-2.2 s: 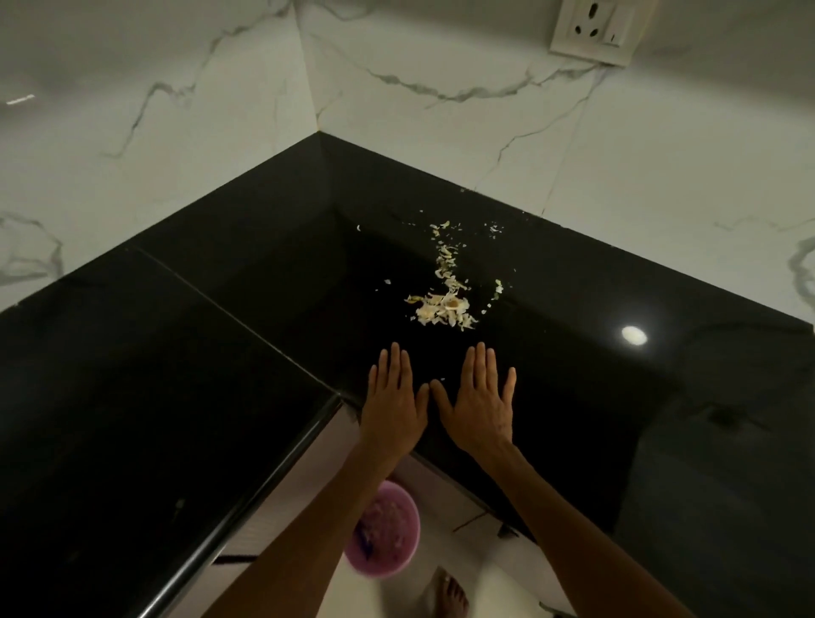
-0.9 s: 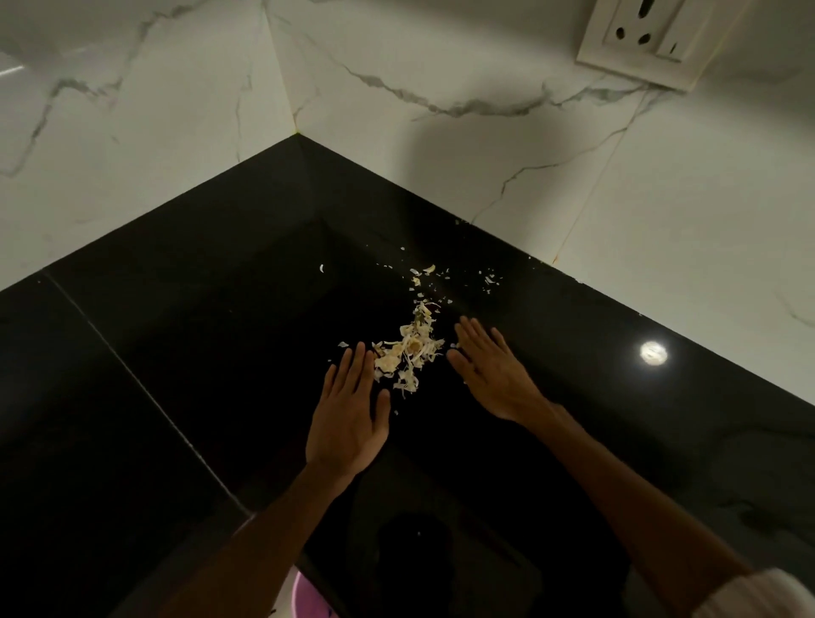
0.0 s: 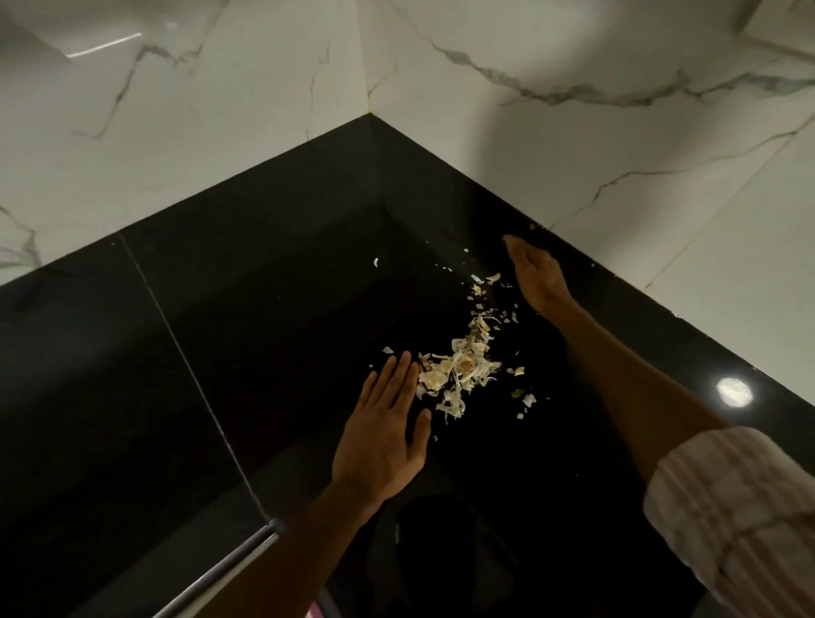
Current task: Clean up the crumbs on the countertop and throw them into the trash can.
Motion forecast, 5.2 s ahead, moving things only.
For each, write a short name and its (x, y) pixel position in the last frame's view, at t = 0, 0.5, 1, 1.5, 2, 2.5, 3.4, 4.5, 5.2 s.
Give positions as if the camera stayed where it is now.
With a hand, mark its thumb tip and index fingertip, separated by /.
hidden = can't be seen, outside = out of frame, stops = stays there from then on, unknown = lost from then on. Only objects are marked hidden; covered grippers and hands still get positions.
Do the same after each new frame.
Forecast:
pile of pale peel scraps: (461, 367) (455, 373) (466, 364) (469, 367) (463, 368) (468, 372) (444, 392) (407, 411) (346, 411)
left hand: (427, 406)/(413, 358) (427, 405)/(412, 357) (425, 405)/(408, 358) (417, 409)/(410, 363) (388, 281)/(378, 249) (427, 393)/(423, 337) (369, 394)/(377, 360) (369, 392)/(409, 382) (320, 376)/(349, 365)
right hand: (514, 241)/(505, 237) (475, 328)/(463, 314) (500, 367)/(530, 343) (512, 366)/(529, 344) (512, 365)/(529, 344) (517, 355)/(538, 335) (410, 405)/(431, 377) (381, 415)/(368, 402) (406, 395)/(477, 370)

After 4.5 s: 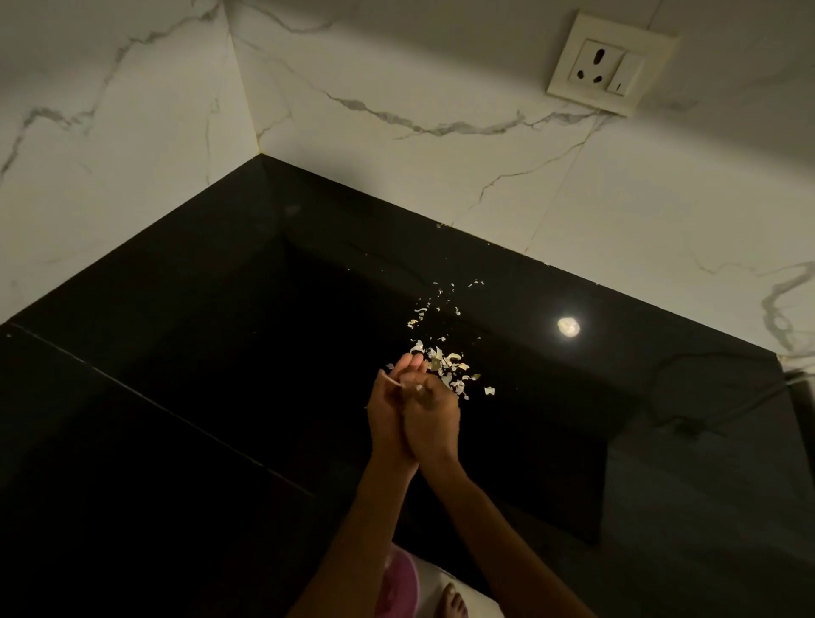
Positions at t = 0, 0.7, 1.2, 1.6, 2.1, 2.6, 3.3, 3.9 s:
pile of pale peel scraps: (410, 385) (361, 405) (357, 422) (373, 427) (367, 431) (349, 431) (333, 429) (353, 433)
left hand: (385, 376)/(413, 357) (342, 377)/(364, 359) (338, 394)/(358, 375) (350, 398)/(373, 382) (356, 397)/(377, 382) (323, 405)/(343, 387) (310, 405)/(328, 386) (331, 404)/(352, 392)
right hand: (404, 387)/(395, 378) (413, 368)/(451, 335) (437, 386)/(431, 366) (441, 379)/(435, 373) (366, 412)/(353, 408) (405, 440)/(423, 389) (374, 436)/(366, 417) (348, 407)/(335, 406)

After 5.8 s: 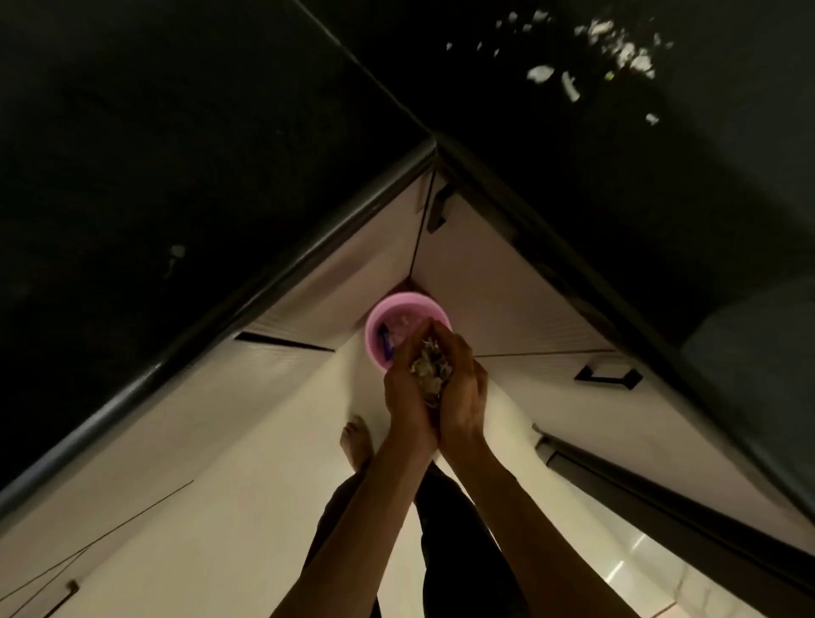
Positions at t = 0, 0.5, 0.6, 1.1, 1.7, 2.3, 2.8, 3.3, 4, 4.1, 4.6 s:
small pale crumbs and flakes: (605, 45) (605, 45) (605, 45) (605, 45) (605, 45) (605, 45) (605, 45) (563, 50) (548, 75) (539, 83) (550, 76)

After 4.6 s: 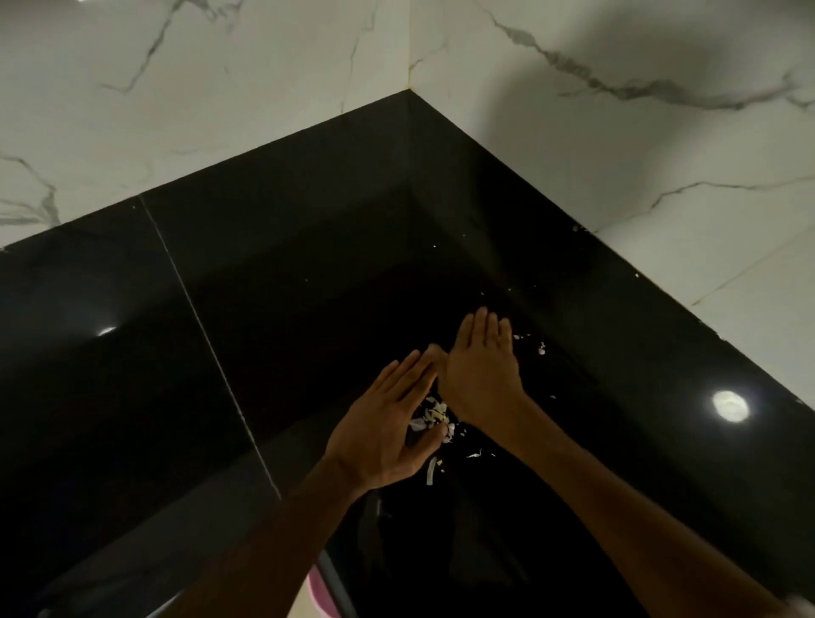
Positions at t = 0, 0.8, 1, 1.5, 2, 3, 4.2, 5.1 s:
small pale crumbs and flakes: (439, 418) (445, 411) (443, 407) (440, 414) (445, 408) (455, 477) stops
left hand: (448, 421)/(436, 355) (447, 421)/(437, 357) (447, 422)/(437, 358) (444, 421)/(434, 359) (453, 421)/(436, 359) (433, 382)/(427, 347) (501, 415)/(505, 364) (509, 398)/(514, 343)
right hand: (444, 339)/(468, 316) (462, 326)/(451, 312) (458, 245)/(451, 257) (440, 344)/(424, 316) (463, 377)/(461, 339) (555, 365)/(547, 348) (570, 360)/(568, 335) (568, 361)/(567, 336)

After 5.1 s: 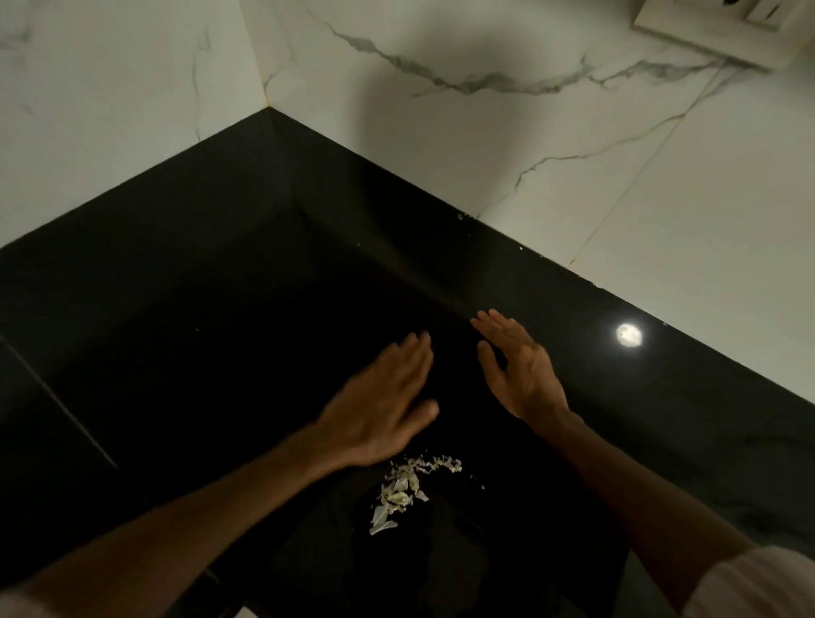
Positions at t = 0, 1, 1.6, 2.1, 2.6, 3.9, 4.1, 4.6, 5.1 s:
small pale crumbs and flakes: (404, 488) (404, 488) (402, 491) (421, 476) (405, 521) (379, 545) (355, 571) outside outside
left hand: (436, 393)/(428, 338) (425, 401)/(424, 359) (415, 403)/(410, 364) (407, 487)/(400, 433) (278, 617)/(298, 554) unknown
right hand: (480, 342)/(475, 318) (467, 317)/(453, 304) (423, 432)/(411, 383) (438, 475)/(431, 420) (412, 474)/(403, 426) (386, 545)/(377, 480) (360, 608)/(353, 523) outside (428, 535)/(445, 448)

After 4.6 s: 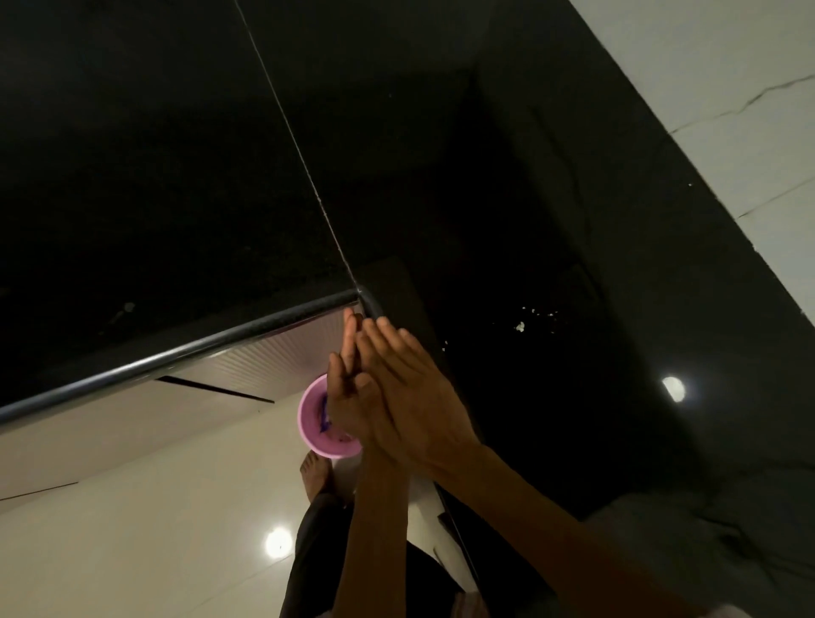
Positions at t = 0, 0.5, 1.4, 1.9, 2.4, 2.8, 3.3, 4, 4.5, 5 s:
small pale crumbs and flakes: (408, 349) (372, 374) (368, 371) (372, 375) (371, 372) (364, 383) (375, 370) (372, 375) (322, 435) (307, 459)
right hand: (364, 373)/(368, 343) (534, 312)/(564, 277) (364, 439)/(373, 371) (392, 114)/(412, 88) (421, 353)/(395, 314) (520, 106)/(541, 95) (591, 209)/(596, 196) (411, 381)/(386, 355) (352, 409)/(336, 403) (327, 431)/(322, 419)

